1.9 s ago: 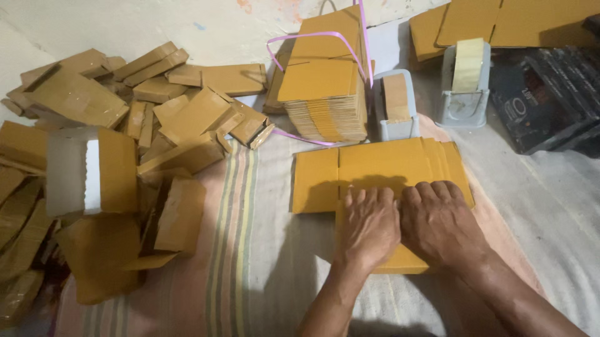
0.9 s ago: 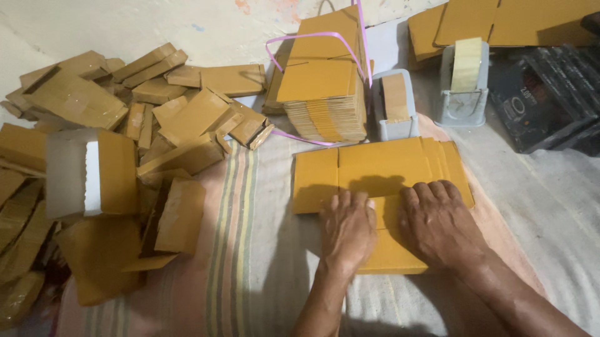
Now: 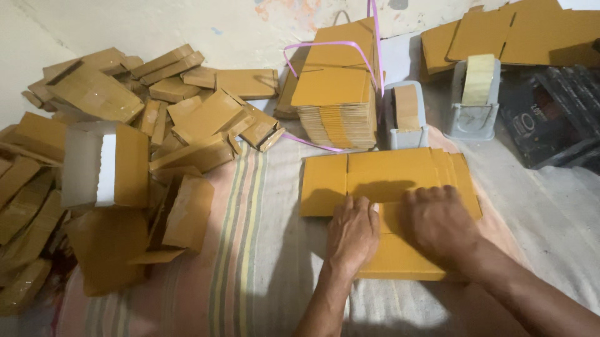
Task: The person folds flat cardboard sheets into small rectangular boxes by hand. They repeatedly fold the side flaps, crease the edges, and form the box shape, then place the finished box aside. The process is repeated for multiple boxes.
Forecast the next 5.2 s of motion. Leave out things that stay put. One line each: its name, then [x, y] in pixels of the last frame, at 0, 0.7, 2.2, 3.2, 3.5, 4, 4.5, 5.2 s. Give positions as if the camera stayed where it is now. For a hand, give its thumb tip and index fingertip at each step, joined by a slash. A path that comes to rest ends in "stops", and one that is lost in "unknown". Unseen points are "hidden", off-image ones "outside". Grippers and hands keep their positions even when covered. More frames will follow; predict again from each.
left hand: [374, 207]/[367, 212] [372, 206]/[366, 211] [413, 279]/[387, 221] [409, 288]/[385, 236] [388, 277]/[368, 233] [400, 228]/[381, 195] [387, 222]/[371, 201] [359, 225]/[355, 233]
right hand: [406, 219]/[420, 212] [397, 223]/[415, 215] [392, 273]/[403, 209] [411, 273]/[400, 222] [410, 280]/[424, 217] [411, 264]/[422, 216] [406, 244]/[406, 203] [432, 231]/[457, 207]

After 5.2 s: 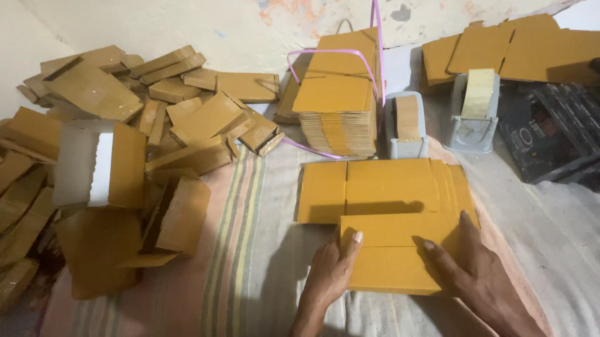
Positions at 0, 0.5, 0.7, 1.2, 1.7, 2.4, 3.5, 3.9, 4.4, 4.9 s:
small yellow-brown cardboard box: [403, 252] [402, 235] [393, 231] [388, 244] [388, 235] [401, 257] [402, 259] [402, 260] [400, 258] [398, 262]
left hand: [357, 233]/[352, 241] [349, 260]/[333, 216] [333, 246]/[326, 204] [344, 243]/[344, 229] [351, 253]/[326, 213] [353, 301]/[333, 256] [343, 273]/[350, 257] [337, 254]/[350, 229] [332, 250]/[351, 229] [366, 251]/[364, 232]
right hand: [430, 242]/[455, 219] [436, 273]/[458, 202] [431, 255]/[450, 204] [424, 295]/[437, 229] [421, 270]/[440, 228] [469, 259]/[458, 244] [416, 291]/[432, 224] [411, 264]/[431, 217] [423, 269]/[413, 256] [419, 253]/[427, 243]

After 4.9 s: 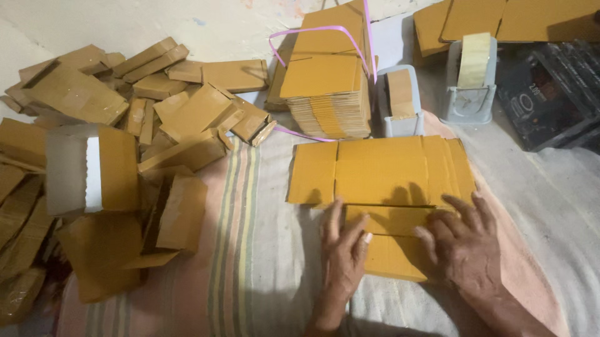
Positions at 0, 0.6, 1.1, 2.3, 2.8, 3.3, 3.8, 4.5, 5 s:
left hand: [367, 234]/[364, 215] [366, 242]/[352, 216] [383, 232]/[366, 210] [371, 222]/[356, 200] [409, 234]/[396, 203] [399, 246]/[391, 214] [388, 238]/[376, 210] [368, 239]/[351, 212] [365, 241]/[354, 215]
right hand: [421, 232]/[428, 222] [401, 235]/[411, 193] [402, 250]/[418, 204] [407, 258]/[430, 211] [420, 253]/[426, 213] [405, 260]/[416, 214] [411, 257]/[416, 217] [359, 266]/[358, 225] [396, 253]/[417, 202]

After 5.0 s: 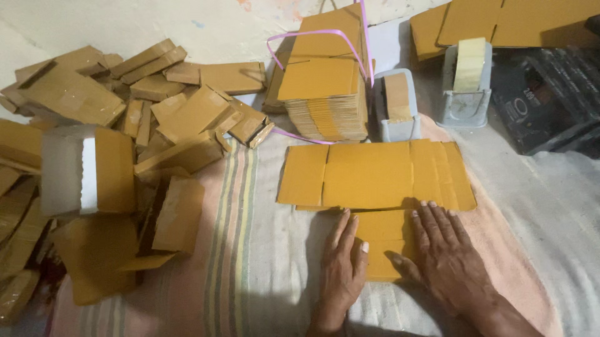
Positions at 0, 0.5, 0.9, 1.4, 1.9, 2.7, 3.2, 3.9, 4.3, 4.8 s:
left hand: [362, 243]/[351, 217] [354, 240]/[351, 215] [358, 240]/[350, 215] [359, 244]/[351, 218] [380, 245]/[357, 216] [386, 231]/[366, 212] [383, 229]/[363, 210] [383, 223]/[366, 212] [378, 220]/[368, 219] [373, 217]/[366, 217]
right hand: [393, 255]/[413, 205] [360, 255]/[359, 218] [373, 241]/[387, 202] [381, 244]/[398, 203] [389, 243]/[395, 207] [391, 243]/[395, 209] [390, 244]/[394, 210] [392, 245]/[387, 212] [400, 231]/[406, 214] [402, 228]/[408, 213]

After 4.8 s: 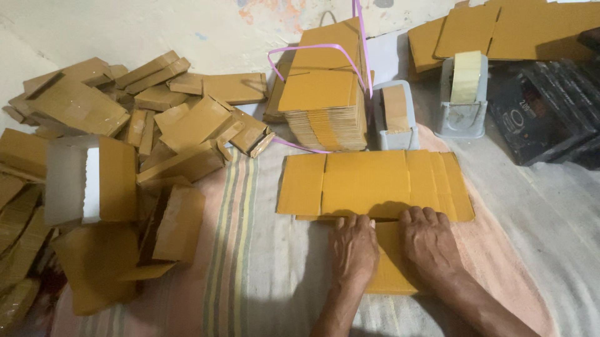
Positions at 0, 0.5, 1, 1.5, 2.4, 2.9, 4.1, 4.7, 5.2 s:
left hand: [373, 226]/[366, 226] [383, 230]/[365, 224] [375, 226]/[365, 223] [377, 224]/[365, 223] [379, 230]/[368, 225] [377, 236]/[363, 218] [393, 301]/[370, 236] [394, 301]/[373, 237] [392, 299]/[369, 233]
right hand: [401, 237]/[408, 223] [405, 231]/[409, 222] [405, 232]/[410, 220] [404, 237]/[414, 228] [391, 239]/[409, 231] [397, 244]/[406, 210] [398, 297]/[406, 240] [399, 293]/[400, 243] [383, 294]/[394, 237]

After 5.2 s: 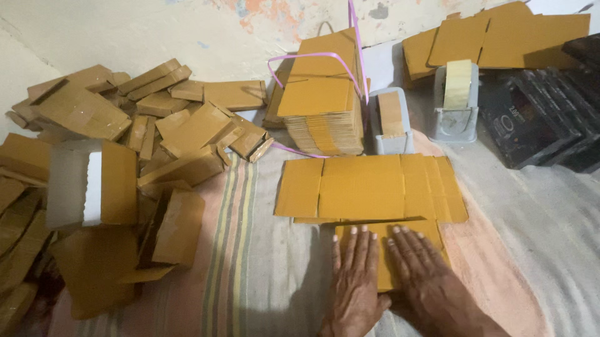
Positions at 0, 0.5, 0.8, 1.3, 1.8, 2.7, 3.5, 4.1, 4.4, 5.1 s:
small yellow-brown cardboard box: [390, 256] [388, 258] [391, 258] [390, 258] [391, 259] [398, 261] [404, 271] [392, 265] [397, 268] [392, 270]
left hand: [390, 302]/[366, 236] [386, 299]/[345, 239] [392, 299]/[369, 236] [379, 251]/[363, 224] [385, 298]/[366, 240] [371, 287]/[353, 233] [366, 261]/[351, 243] [351, 258]/[333, 230] [359, 252]/[350, 231] [324, 246]/[328, 227]
right hand: [380, 296]/[390, 238] [391, 306]/[415, 232] [383, 313]/[395, 240] [382, 263]/[386, 221] [400, 283]/[393, 225] [415, 284]/[414, 238] [477, 237]/[444, 214] [401, 224]/[401, 224] [428, 224]/[432, 213] [331, 282]/[329, 236]

